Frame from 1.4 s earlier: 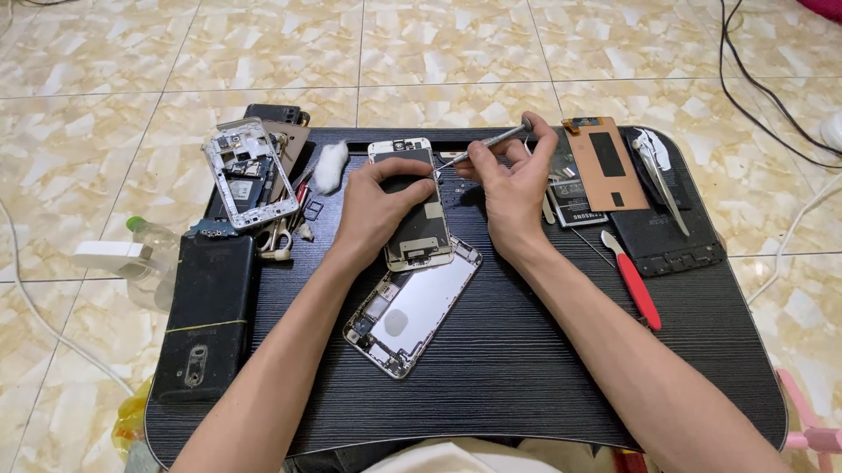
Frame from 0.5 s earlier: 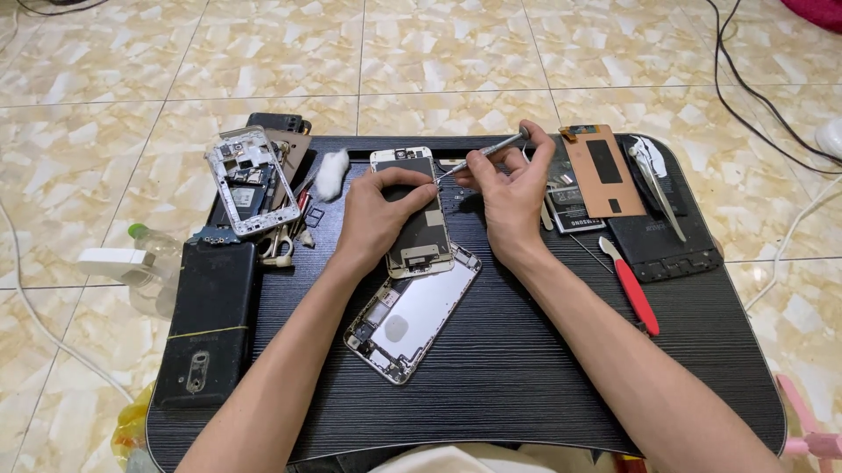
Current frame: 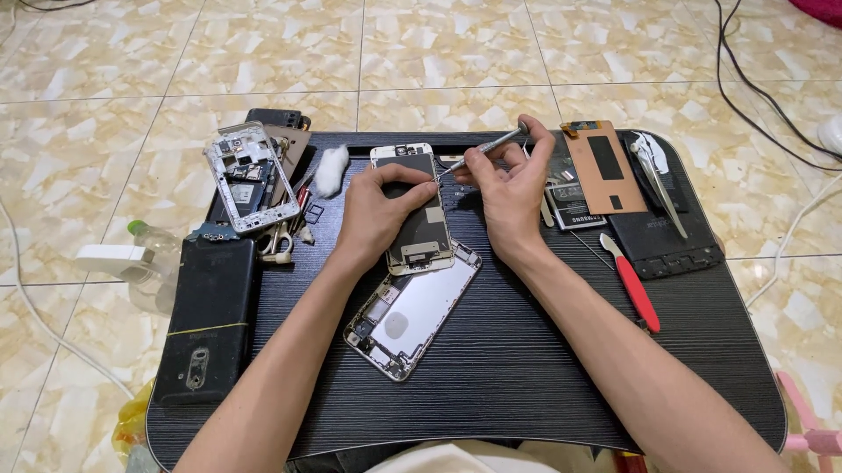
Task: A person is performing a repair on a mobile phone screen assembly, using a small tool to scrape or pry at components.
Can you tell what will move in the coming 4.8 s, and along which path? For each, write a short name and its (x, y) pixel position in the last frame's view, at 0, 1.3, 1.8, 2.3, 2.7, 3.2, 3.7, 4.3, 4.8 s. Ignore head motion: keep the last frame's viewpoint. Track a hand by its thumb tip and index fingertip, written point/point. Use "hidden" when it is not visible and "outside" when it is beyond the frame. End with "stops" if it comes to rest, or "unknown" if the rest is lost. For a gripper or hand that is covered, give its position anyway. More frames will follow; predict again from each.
left hand: (434, 187)/(430, 177) (413, 183)/(392, 139) (414, 185)/(395, 146) (411, 182)/(388, 146) (417, 181)/(380, 137) (423, 177)/(373, 136) stops
right hand: (474, 151)/(525, 116) (483, 154)/(533, 126) (481, 153)/(529, 125) (484, 151)/(528, 129) (486, 145)/(530, 130) (489, 145)/(537, 129) (494, 145)/(536, 130) (484, 156)/(534, 129) (484, 151)/(535, 134)

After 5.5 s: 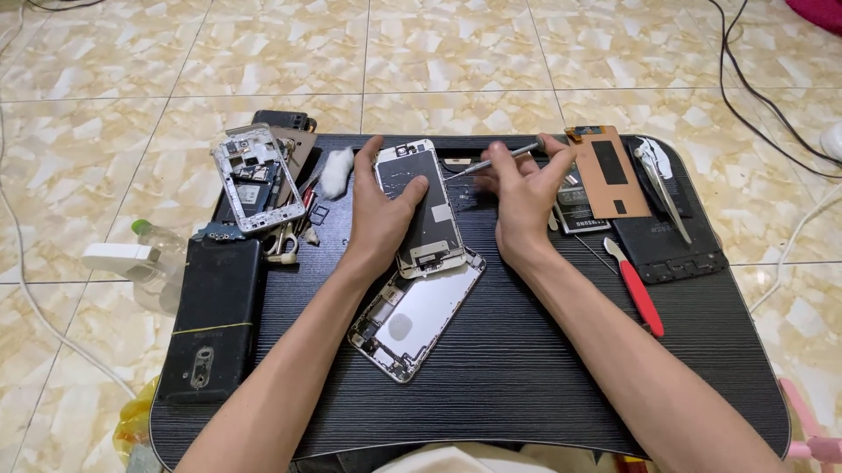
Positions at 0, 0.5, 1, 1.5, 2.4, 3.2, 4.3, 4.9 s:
white phone screen assembly: (420, 208) (417, 210) (397, 188) (407, 175) (373, 173) (391, 178) (407, 184) (406, 184)
silver precision screwdriver: (495, 160) (493, 160) (481, 177) (470, 183) (502, 157) (498, 161) (487, 154) (485, 154)
left hand: (427, 180)/(378, 136) (424, 181)/(378, 137) (388, 160)/(370, 162) (430, 170)/(398, 146) (419, 172)/(342, 145) (417, 187)/(398, 145) (441, 185)/(434, 167) (438, 183)/(433, 168)
right hand: (498, 143)/(544, 135) (488, 158)/(536, 138) (476, 163)/(494, 131) (459, 186)/(471, 138) (494, 157)/(534, 118) (488, 160)/(526, 119) (490, 145)/(525, 133) (489, 145)/(528, 131)

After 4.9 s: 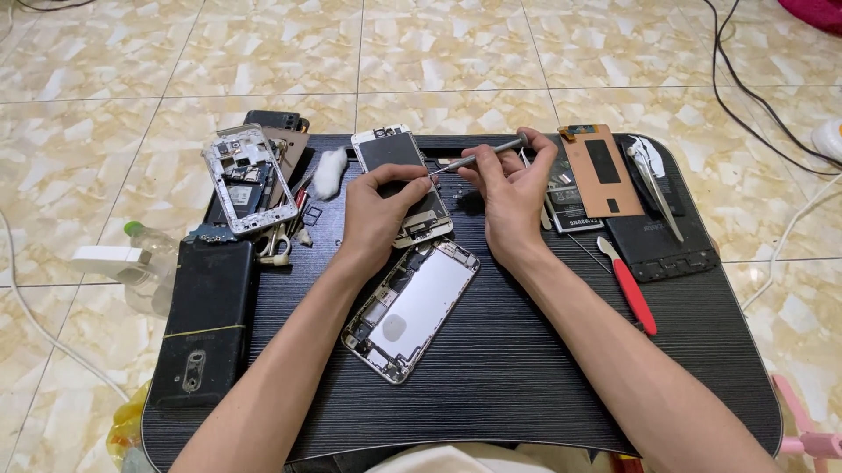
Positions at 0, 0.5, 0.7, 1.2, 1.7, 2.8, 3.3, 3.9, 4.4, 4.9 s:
left hand: (434, 184)/(429, 169) (434, 185)/(430, 170) (433, 185)/(429, 172) (433, 184)/(431, 171) (432, 184)/(429, 169) (398, 175)/(329, 146) (401, 176)/(332, 145) (397, 176)/(331, 149) stops
right hand: (484, 146)/(523, 132) (483, 145)/(523, 130) (482, 146)/(524, 129) (482, 146)/(527, 125) (471, 158)/(525, 125) (482, 167)/(521, 138) (481, 168)/(520, 139) (482, 167)/(521, 137) (482, 159)/(519, 134) (486, 159)/(520, 135)

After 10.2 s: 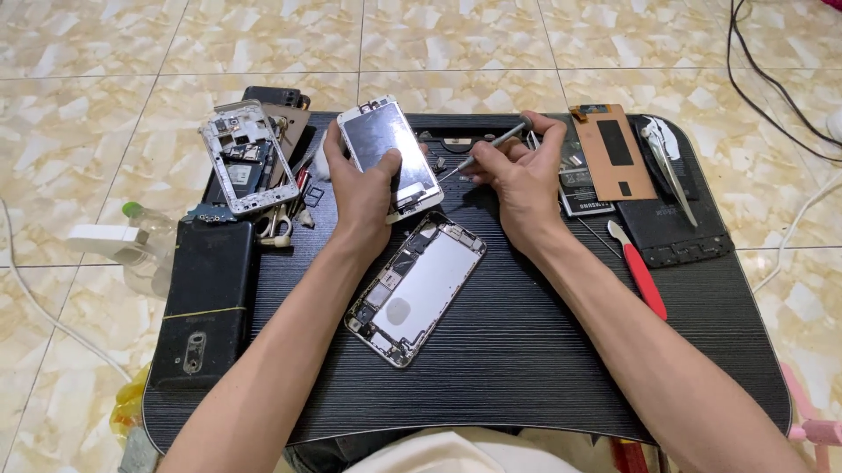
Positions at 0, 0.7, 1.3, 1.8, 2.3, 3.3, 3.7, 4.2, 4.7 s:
white phone screen assembly: (389, 159) (394, 154) (424, 171) (449, 162) (404, 142) (382, 156) (384, 156) (388, 159) (396, 160)
silver precision screwdriver: (485, 150) (491, 144) (502, 162) (503, 174) (503, 187) (505, 145) (503, 141) stops
left hand: (385, 158)/(328, 127) (404, 150)/(338, 119) (415, 167)/(406, 115) (399, 130)/(423, 128) (390, 137)/(373, 129) (381, 152)/(350, 118) (401, 155)/(399, 138) (399, 147)/(403, 143) (424, 163)/(425, 152)
right hand: (479, 148)/(525, 117) (485, 137)/(531, 111) (502, 143)/(502, 102) (508, 132)/(522, 113) (498, 141)/(486, 121) (506, 128)/(527, 96) (498, 133)/(527, 104) (498, 136)/(534, 101) (507, 128)/(539, 113)

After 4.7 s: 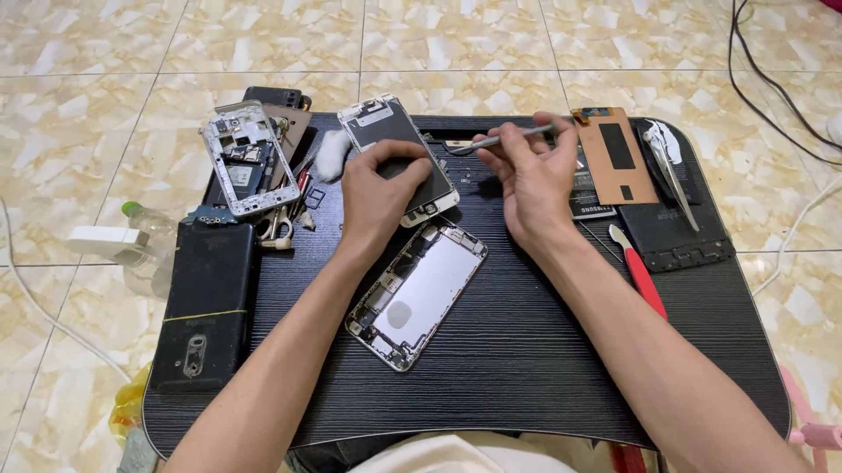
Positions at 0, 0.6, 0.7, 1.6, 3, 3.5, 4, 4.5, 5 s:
left hand: (426, 164)/(427, 152) (440, 167)/(433, 153) (439, 167)/(433, 153) (437, 167)/(434, 156) (433, 166)/(432, 155) (433, 165)/(432, 154) (433, 165)/(433, 154) (432, 165)/(432, 154) (410, 154)/(375, 107)
right hand: (509, 128)/(541, 113) (494, 130)/(522, 118) (494, 130)/(523, 117) (494, 129)/(525, 116) (488, 130)/(531, 103) (490, 132)/(533, 104) (487, 132)/(531, 101) (482, 139)/(532, 99) (503, 139)/(545, 110)

